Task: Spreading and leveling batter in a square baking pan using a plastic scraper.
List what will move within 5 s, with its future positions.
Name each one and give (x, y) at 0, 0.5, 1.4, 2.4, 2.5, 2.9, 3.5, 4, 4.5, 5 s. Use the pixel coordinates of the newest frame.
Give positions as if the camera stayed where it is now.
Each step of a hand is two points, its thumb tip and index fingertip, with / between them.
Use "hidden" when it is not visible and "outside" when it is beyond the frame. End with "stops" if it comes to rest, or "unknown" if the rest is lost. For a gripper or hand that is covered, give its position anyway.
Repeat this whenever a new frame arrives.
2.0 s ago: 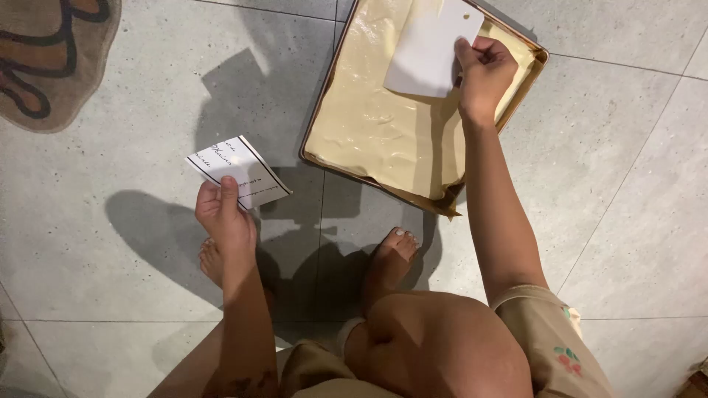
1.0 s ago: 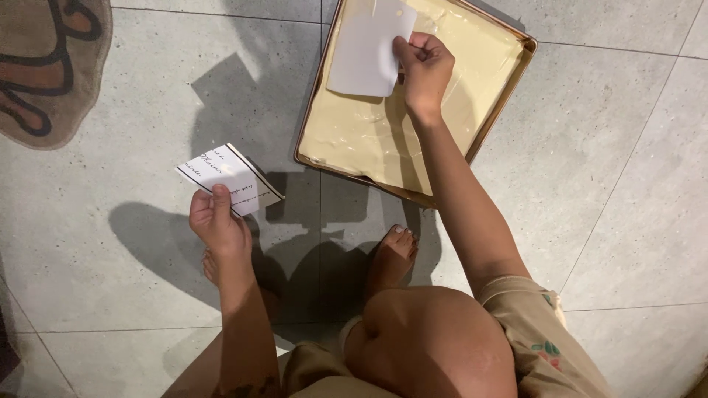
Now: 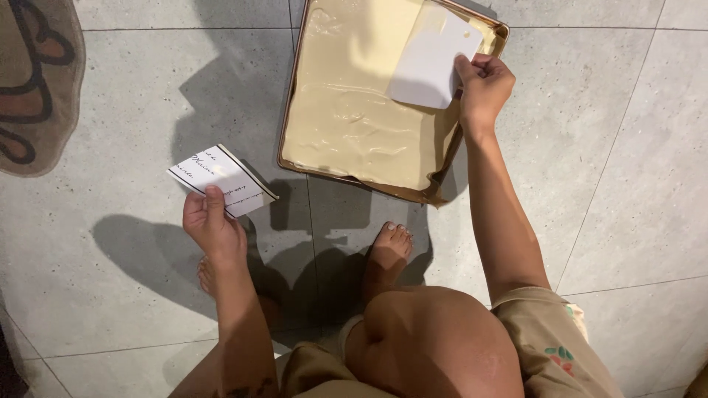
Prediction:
white plastic scraper: (435, 57) (470, 76) (337, 43) (430, 64) (441, 66) (475, 80) (452, 110) (462, 104) (466, 104) (529, 133)
white card with black script: (222, 180) (227, 176) (212, 186) (222, 179) (224, 178) (230, 173) (351, 127) (446, 111) (457, 85) (477, 53)
left hand: (210, 189)/(215, 188) (213, 184)/(219, 185) (198, 192)/(204, 198) (208, 186)/(213, 184) (208, 185)/(215, 183) (215, 180)/(220, 181) (334, 120)/(328, 114) (427, 107)/(428, 106) (443, 82)/(444, 78) (463, 47)/(462, 43)
right hand: (461, 54)/(464, 59) (499, 77)/(499, 82) (365, 33)/(365, 36) (458, 61)/(461, 67) (467, 66)/(470, 72) (505, 83)/(506, 88) (483, 127)/(478, 129) (491, 117)/(486, 120) (497, 118)/(491, 122) (552, 151)/(563, 153)

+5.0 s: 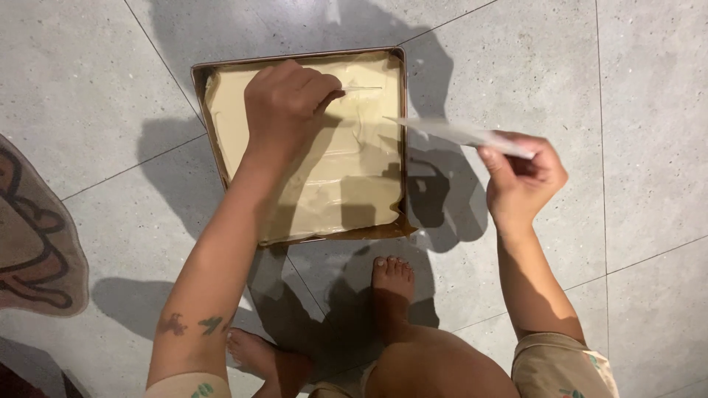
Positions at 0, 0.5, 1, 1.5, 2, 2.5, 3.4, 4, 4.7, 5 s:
white plastic scraper: (457, 134) (367, 150) (280, 185) (265, 186) (271, 185) (318, 173) (374, 168) (281, 183) (346, 175) (378, 174)
white card with black script: (354, 90) (243, 147) (108, 233) (105, 261) (107, 263) (117, 257) (123, 258) (118, 266) stops
left hand: (339, 89)/(332, 90) (221, 152)/(220, 149) (100, 253)/(110, 245) (97, 283)/(110, 276) (100, 283)/(112, 276) (110, 277)/(122, 271) (116, 279)/(128, 271) (112, 286)/(121, 278) (112, 285)/(126, 277) (116, 285)/(127, 277)
right hand: (488, 144)/(500, 143) (397, 143)/(397, 134) (303, 186)/(310, 180) (284, 187)/(290, 182) (288, 182)/(296, 178) (338, 173)/(348, 170) (401, 174)/(406, 171) (302, 184)/(308, 178) (366, 179)/(375, 177) (399, 178)/(405, 174)

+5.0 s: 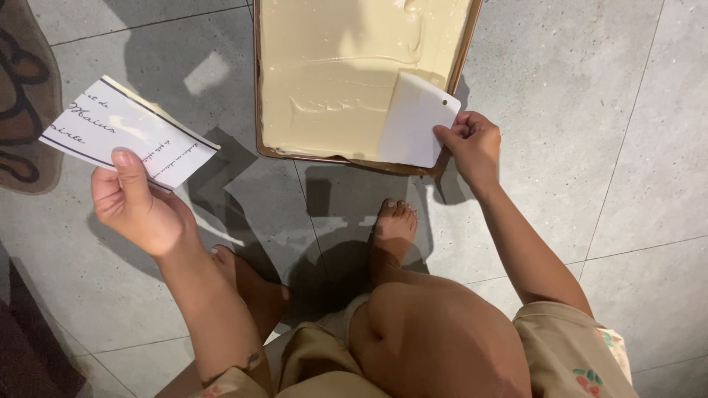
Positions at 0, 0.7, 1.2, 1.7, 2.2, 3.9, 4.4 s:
white plastic scraper: (417, 119) (401, 117) (379, 134) (371, 113) (376, 112) (398, 97) (411, 50)
white card with black script: (128, 133) (122, 134) (123, 137) (438, 214) (454, 190) (466, 205) (464, 203)
left hand: (119, 156)/(132, 152) (112, 159)/(130, 157) (111, 159)/(127, 160) (430, 214)/(418, 206) (449, 192)/(436, 184) (460, 210)/(449, 201) (458, 209)/(447, 203)
right hand: (439, 128)/(446, 125) (423, 105)/(424, 99) (384, 125)/(389, 111) (383, 96)/(376, 81) (388, 97)/(386, 84) (407, 78)/(401, 68) (419, 37)/(411, 30)

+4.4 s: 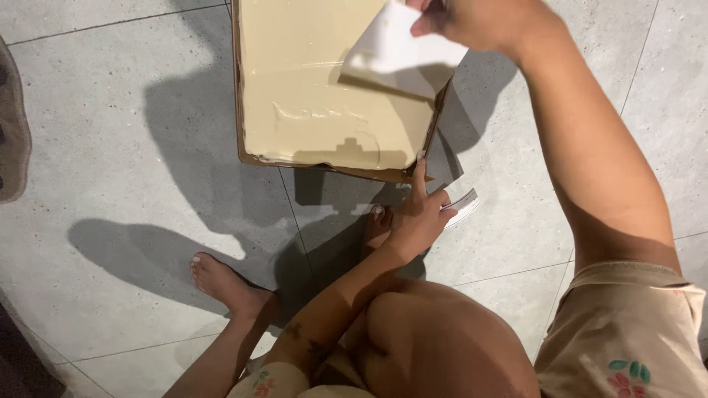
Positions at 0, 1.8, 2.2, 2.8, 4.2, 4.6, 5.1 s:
white plastic scraper: (403, 53) hidden hidden (414, 59) (418, 34) (396, 41) (428, 37)
white card with black script: (459, 207) (460, 210) (457, 211) (427, 229) (400, 221) (395, 219) (394, 214)
left hand: (453, 213)/(441, 207) (454, 215)/(441, 208) (452, 215)/(439, 208) (423, 235)/(410, 229) (393, 225)/(379, 224) (388, 221)/(374, 219) (384, 216)/(371, 213)

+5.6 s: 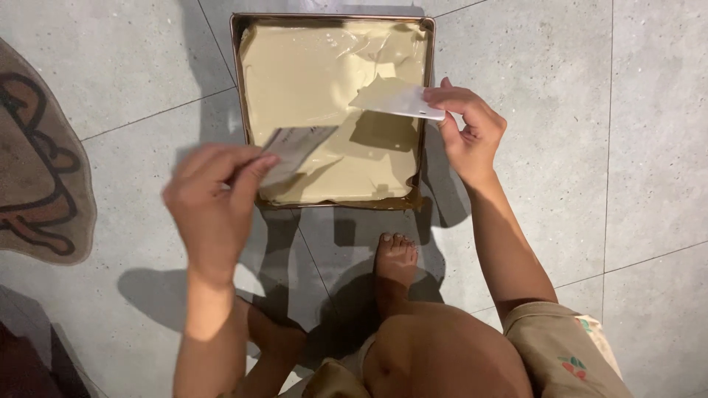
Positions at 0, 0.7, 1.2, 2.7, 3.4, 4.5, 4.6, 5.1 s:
white plastic scraper: (398, 98) (399, 93) (398, 94) (398, 106) (401, 135) (413, 86) (414, 79) (387, 108)
white card with black script: (292, 153) (364, 116) (385, 120) (400, 76) (332, 63) (340, 96) (345, 104) (285, 172)
left hand: (271, 157)/(267, 155) (349, 109)/(346, 108) (359, 115)/(362, 113) (380, 74)/(379, 70) (324, 61)/(313, 58) (328, 94)/(327, 101) (331, 101)/(330, 107) (274, 172)/(271, 172)
right hand: (434, 104)/(435, 104) (438, 102)/(431, 105) (433, 100)/(430, 104) (436, 111)/(430, 116) (426, 152)/(431, 150) (429, 106)/(435, 109) (428, 100)/(433, 103) (412, 106)/(415, 108)

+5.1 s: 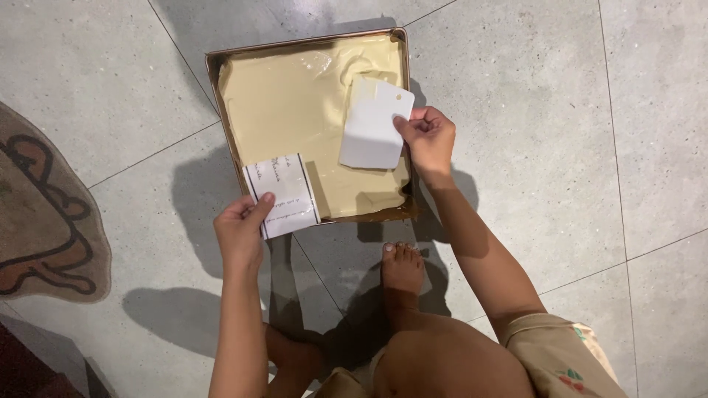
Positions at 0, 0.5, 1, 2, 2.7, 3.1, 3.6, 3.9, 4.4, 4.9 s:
white plastic scraper: (374, 123) (371, 113) (377, 105) (383, 101) (349, 100) (366, 93) (344, 96) (367, 93) (378, 100) (390, 111)
white card with black script: (281, 196) (277, 209) (278, 214) (275, 220) stops
left hand: (270, 198)/(268, 197) (264, 212)/(264, 213) (264, 217)/(264, 217) (263, 225)/(262, 225) stops
right hand: (399, 117)/(402, 119) (396, 107)/(402, 110) (400, 101)/(407, 105) (409, 100)/(414, 104) (372, 92)/(379, 98) (388, 87)/(395, 92) (364, 86)/(371, 90) (390, 85)/(397, 90) (402, 95)/(407, 100) (415, 110)/(420, 113)

